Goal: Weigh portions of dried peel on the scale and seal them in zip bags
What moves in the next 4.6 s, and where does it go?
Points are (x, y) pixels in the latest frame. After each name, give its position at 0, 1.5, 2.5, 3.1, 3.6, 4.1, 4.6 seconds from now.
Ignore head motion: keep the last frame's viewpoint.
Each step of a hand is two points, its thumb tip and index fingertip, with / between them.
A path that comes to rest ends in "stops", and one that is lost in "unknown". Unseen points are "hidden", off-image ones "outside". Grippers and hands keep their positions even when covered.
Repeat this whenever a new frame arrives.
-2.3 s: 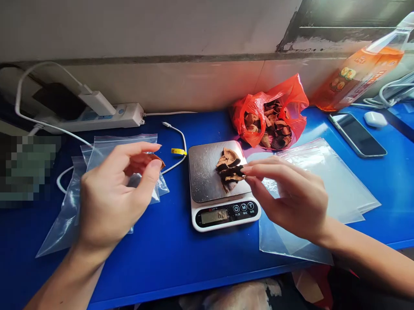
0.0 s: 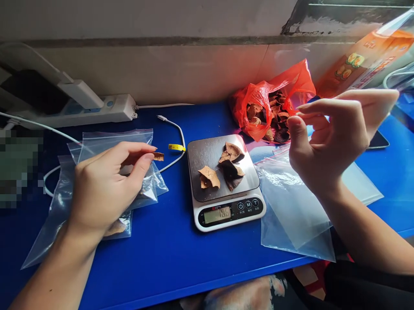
curled dark dried peel piece: (232, 164) (232, 164) (232, 164) (232, 164) (232, 164) (230, 165) (212, 276)
clear zip bag: (294, 211) (300, 217) hidden hidden hidden outside outside
left hand: (153, 155)/(156, 149) (261, 118)/(278, 95) (222, 237)/(244, 223) (196, 265)/(198, 255) unknown

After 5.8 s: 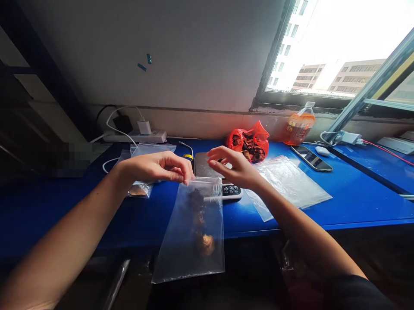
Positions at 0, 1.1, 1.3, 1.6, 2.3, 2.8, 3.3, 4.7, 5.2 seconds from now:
tan dried peel piece: (196, 203) (205, 186) (205, 184) (205, 175) (226, 202) (224, 196) (158, 147) hidden hidden
curled dark dried peel piece: (205, 243) (204, 222) (204, 209) (207, 200) (230, 225) (228, 220) (165, 165) hidden hidden
clear zip bag: (193, 231) (195, 208) (197, 197) (200, 190) (223, 213) (220, 209) (153, 150) (153, 159) (158, 162)
left hand: (187, 180)/(186, 186) (191, 166)/(190, 169) (191, 160)/(191, 160) (190, 156)/(193, 148) (207, 171)/(207, 171) (200, 166)/(202, 173) (132, 124)/(126, 116) (160, 146)/(162, 139) (170, 150)/(171, 144)
right hand: (211, 162)/(208, 158) (206, 167)/(213, 173) (213, 164)/(222, 169) (224, 162)/(223, 154) (213, 171)/(212, 168) (216, 167)/(216, 165) (257, 133)/(262, 130) (236, 132)/(239, 132) (221, 156)/(217, 157)

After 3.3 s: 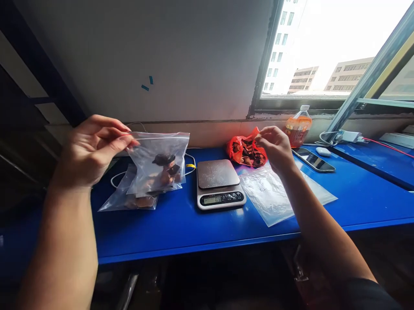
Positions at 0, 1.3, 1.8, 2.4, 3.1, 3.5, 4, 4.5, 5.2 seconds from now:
clear zip bag: (158, 164) (158, 170) (163, 173) (156, 167) stops
dark oblong dried peel piece: hidden hidden (223, 161) (228, 158) (225, 161) (224, 161) (220, 171) stops
left hand: (139, 142)/(134, 135) (164, 158)/(166, 151) (174, 161)/(174, 155) (241, 213)/(242, 200) (255, 219)/(241, 193) (251, 216)/(241, 194) (262, 240)/(259, 225) (257, 245)/(257, 238) (256, 248)/(256, 240)
right hand: (255, 140)/(259, 137) (236, 140)/(239, 139) (222, 164)/(219, 166) (229, 162)/(222, 160) (226, 164)/(221, 163) (224, 165)/(219, 164) (220, 168)/(217, 168) (251, 150)/(247, 151) (242, 151)/(240, 150)

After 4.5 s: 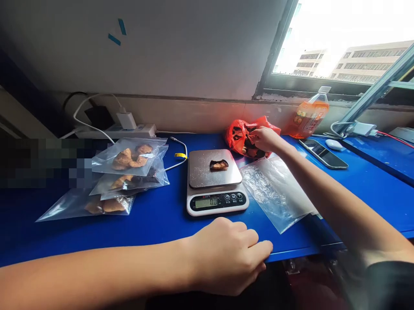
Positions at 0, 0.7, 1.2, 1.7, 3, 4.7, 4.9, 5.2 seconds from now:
large lobed dried peel piece: hidden hidden (257, 123) (230, 136) (207, 156) (215, 155) stops
right hand: (254, 140)/(249, 140) (243, 140)/(241, 139) (259, 121)/(258, 121) (236, 134)/(234, 131) (221, 162)/(209, 164) (244, 170)/(251, 173) (243, 168)/(252, 173) (247, 172)/(251, 174)

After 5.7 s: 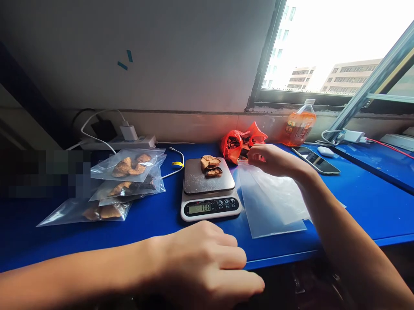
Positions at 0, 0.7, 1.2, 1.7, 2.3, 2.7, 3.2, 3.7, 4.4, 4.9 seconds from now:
clear zip bag: (270, 200) (238, 231) (232, 265) (184, 281) (181, 275) (204, 279) (203, 276) (203, 275) (186, 272) (192, 235)
dark oblong dried peel piece: (213, 172) (213, 172) (213, 172) (213, 172) (213, 172) (213, 172) (208, 211) (201, 274) (194, 297) (198, 261)
large lobed dried peel piece: (210, 162) (210, 162) (210, 162) (210, 162) (210, 162) (210, 162) (210, 162) (207, 164) (204, 201) (206, 216)
left hand: (242, 287)/(252, 285) (203, 192)/(205, 186) (189, 190)/(194, 195) (181, 203)/(187, 212) (168, 265)/(150, 283) (184, 239)/(191, 256) (184, 224)/(195, 232) (189, 222)/(195, 232) (189, 202)/(189, 206) (182, 182)/(185, 177)
right hand: (250, 163)/(250, 168) (208, 184)/(210, 191) (207, 193)/(206, 199) (211, 221)/(211, 241) (207, 224)/(200, 223) (216, 178)/(213, 169) (216, 214)/(207, 213) (213, 169)/(204, 163) (201, 195)/(208, 197) (213, 192)/(213, 187)

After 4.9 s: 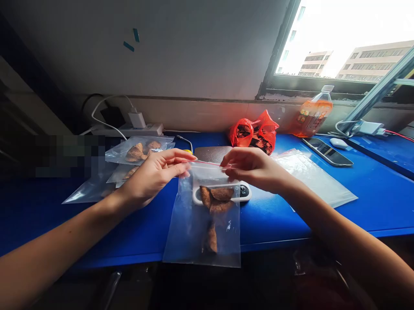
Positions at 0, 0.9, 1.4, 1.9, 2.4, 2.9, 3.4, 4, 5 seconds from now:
clear zip bag: (206, 215) (212, 248) (214, 242) (189, 212) (154, 164) (140, 166) (142, 170) stops
dark oblong dried peel piece: (211, 239) (217, 274) (220, 270) (199, 238) (161, 187) (147, 182) (150, 189) stops
large lobed dried peel piece: (217, 199) (229, 235) (229, 232) (209, 203) (168, 162) (152, 159) (156, 166) stops
left hand: (194, 166)/(196, 161) (207, 185)/(205, 179) (205, 180)/(202, 184) (174, 157)/(169, 160) (129, 124)/(128, 122) (104, 129)/(116, 125) (139, 144)/(157, 140) (217, 248)/(220, 256) (217, 251)/(230, 263)
right hand: (225, 176)/(224, 172) (212, 191)/(211, 189) (213, 182)/(213, 185) (220, 166)/(217, 167) (256, 138)/(253, 139) (265, 140)/(262, 142) (257, 145)/(254, 141) (255, 146)/(250, 132) (264, 124)/(259, 128)

